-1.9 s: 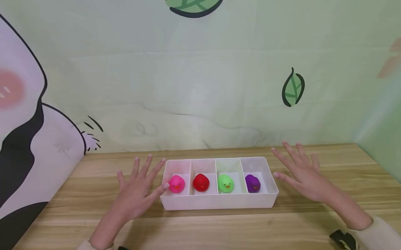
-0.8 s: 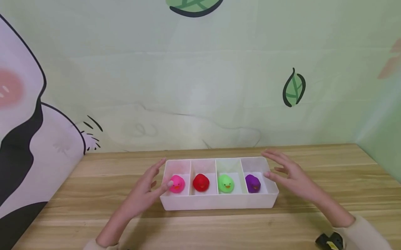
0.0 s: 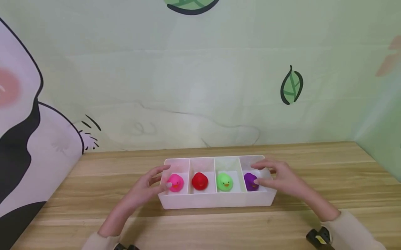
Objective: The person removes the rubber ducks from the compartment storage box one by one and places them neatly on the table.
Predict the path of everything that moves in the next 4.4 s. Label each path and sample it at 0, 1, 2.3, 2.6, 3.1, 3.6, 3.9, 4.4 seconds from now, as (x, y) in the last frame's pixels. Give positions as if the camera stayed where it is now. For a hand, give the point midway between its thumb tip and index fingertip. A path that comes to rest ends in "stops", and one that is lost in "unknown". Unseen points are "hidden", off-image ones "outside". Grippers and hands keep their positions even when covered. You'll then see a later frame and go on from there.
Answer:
purple rubber duck: (251, 182) (251, 181) (257, 168) (265, 164) (280, 163) (282, 169) (281, 173) (279, 178)
right hand: (247, 170) (244, 178) (251, 164) (258, 160) (272, 158) (275, 164) (273, 168) (271, 172)

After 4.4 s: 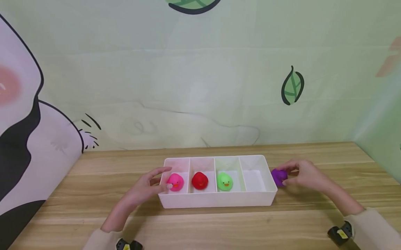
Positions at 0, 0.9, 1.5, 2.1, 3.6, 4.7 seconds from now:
right hand: (271, 172) (270, 176) (272, 168) (258, 165) (222, 171) (220, 176)

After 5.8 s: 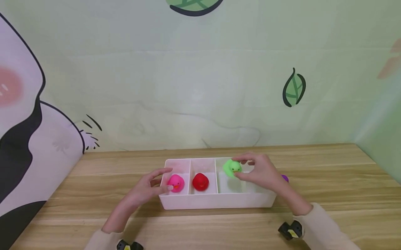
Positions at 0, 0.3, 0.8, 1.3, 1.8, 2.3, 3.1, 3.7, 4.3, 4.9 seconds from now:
green rubber duck: (232, 168) (241, 163) (264, 161) (282, 164) (294, 169) (300, 175) (300, 181) stops
right hand: (229, 164) (238, 160) (258, 157) (275, 157) (286, 163) (292, 169) (291, 176) (292, 177) (292, 177) (285, 167)

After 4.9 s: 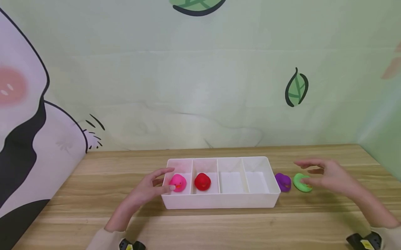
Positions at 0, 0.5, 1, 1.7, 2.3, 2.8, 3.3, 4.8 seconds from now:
red rubber duck: (202, 182) (202, 182) (202, 182) (202, 182) (202, 182) (202, 182) (202, 182) (214, 173)
right hand: (287, 167) (266, 167) (243, 169) (213, 174) (202, 172) (198, 175) (198, 180) (211, 168)

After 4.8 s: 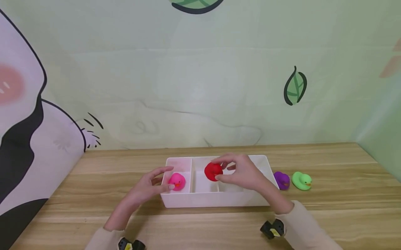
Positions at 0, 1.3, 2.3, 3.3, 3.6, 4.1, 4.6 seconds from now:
red rubber duck: (213, 172) (270, 164) (308, 167) (322, 176) (323, 179) stops
right hand: (210, 167) (263, 159) (300, 161) (312, 170) (313, 172) (311, 175) (311, 176)

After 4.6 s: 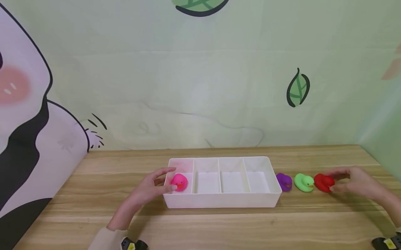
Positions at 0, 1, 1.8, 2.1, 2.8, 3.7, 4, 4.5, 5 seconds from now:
right hand: (313, 178) (302, 164) (267, 165) (253, 166) (223, 167) (189, 173) (181, 175) (175, 174) (175, 180)

